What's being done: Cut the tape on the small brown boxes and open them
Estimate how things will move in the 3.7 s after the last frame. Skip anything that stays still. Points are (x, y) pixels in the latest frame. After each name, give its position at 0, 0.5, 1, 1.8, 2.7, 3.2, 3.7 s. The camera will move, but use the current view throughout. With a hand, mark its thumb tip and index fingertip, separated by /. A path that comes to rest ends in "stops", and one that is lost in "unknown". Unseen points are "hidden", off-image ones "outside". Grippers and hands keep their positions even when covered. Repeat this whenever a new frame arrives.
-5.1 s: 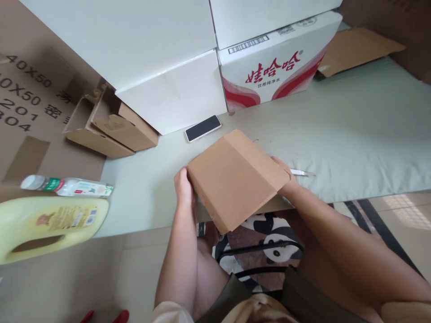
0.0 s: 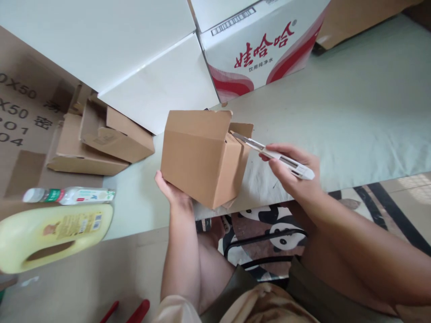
small brown cardboard box: (202, 157) (213, 169) (203, 162) (175, 145) (222, 147) (230, 151) (217, 151)
white utility knife: (277, 157) (286, 153) (280, 150) (220, 213) (261, 135) hidden hidden
left hand: (157, 170)/(172, 160) (160, 165)/(177, 162) (153, 169)/(170, 162) (139, 177)/(153, 166) (185, 167)/(189, 184) (198, 173)/(186, 158) (191, 166)/(177, 152)
right hand: (267, 160)/(263, 151) (289, 134)/(271, 153) (285, 140)/(270, 146) (227, 227)/(213, 216) (243, 173)/(246, 147) (248, 159)/(253, 149) (251, 166)/(248, 151)

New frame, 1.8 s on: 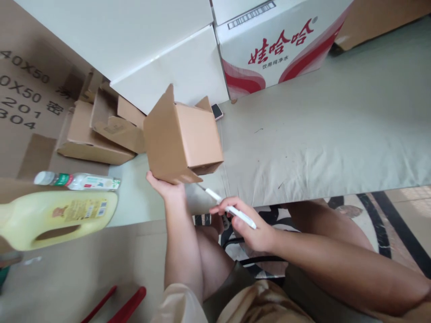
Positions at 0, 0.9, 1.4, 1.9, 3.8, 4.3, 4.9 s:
small brown cardboard box: (182, 139) (230, 144) (238, 148) (225, 147) (226, 146) (226, 142) (227, 141)
white utility knife: (228, 206) (270, 133) hidden hidden hidden hidden hidden
left hand: (146, 168)/(159, 158) (192, 161)/(194, 178) (204, 168)/(192, 152) (198, 160)/(183, 145) (193, 168)/(191, 169) (187, 159)/(188, 160) (193, 159)/(191, 161)
right hand: (232, 222)/(218, 210) (249, 171)/(254, 146) (255, 157)/(260, 148) (259, 164)/(256, 149) (262, 159)/(269, 162) (257, 164)/(266, 168) (258, 164)/(265, 169)

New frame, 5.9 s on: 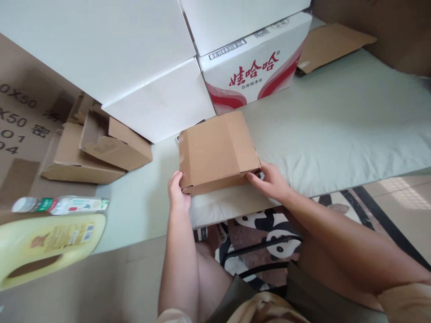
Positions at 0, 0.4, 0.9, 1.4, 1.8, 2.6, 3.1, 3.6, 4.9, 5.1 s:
right hand: (247, 174)/(246, 174) (248, 174)/(247, 174) (248, 174)/(247, 175) (247, 173)/(247, 179) (247, 176)/(250, 182) (249, 176)/(250, 180) (249, 176)/(252, 181) (250, 176)/(250, 182) (250, 176)/(254, 181) (250, 175)/(255, 181)

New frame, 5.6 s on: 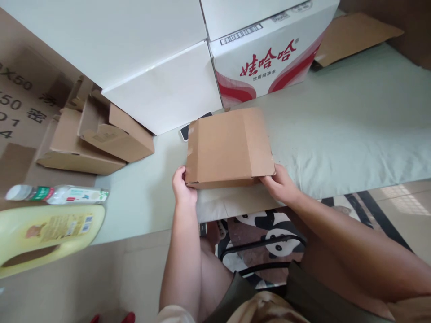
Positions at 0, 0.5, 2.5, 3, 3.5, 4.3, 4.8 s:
small brown cardboard box: (229, 148) (231, 147) (223, 181) (224, 223) (234, 192) (246, 152) (294, 103)
right hand: (258, 174)/(262, 181) (259, 175)/(265, 181) (287, 144)/(269, 165) (259, 182)/(253, 177) (287, 135)/(264, 140) (284, 153)/(280, 154) unknown

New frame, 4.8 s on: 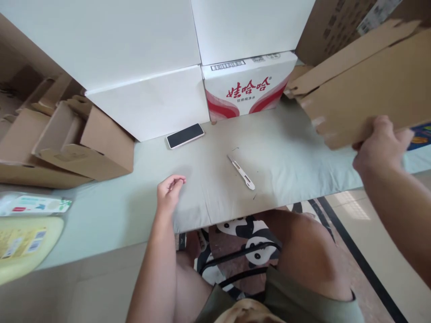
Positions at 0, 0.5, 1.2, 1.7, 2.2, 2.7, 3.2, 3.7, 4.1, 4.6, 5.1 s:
small brown cardboard box: (269, 125) (311, 84) stops
small brown cardboard box: (88, 141) (88, 141) (88, 141) (133, 175) (194, 172) (204, 162) (199, 166) stops
left hand: (182, 180)/(185, 180) (180, 187)/(184, 189) (138, 201)/(127, 218) (87, 213)/(92, 206) (133, 208)/(147, 169) (164, 186)/(166, 163) (158, 177)/(163, 165) (161, 174)/(164, 167) (162, 174)/(165, 172) (159, 174)/(164, 174) (159, 174)/(164, 176)

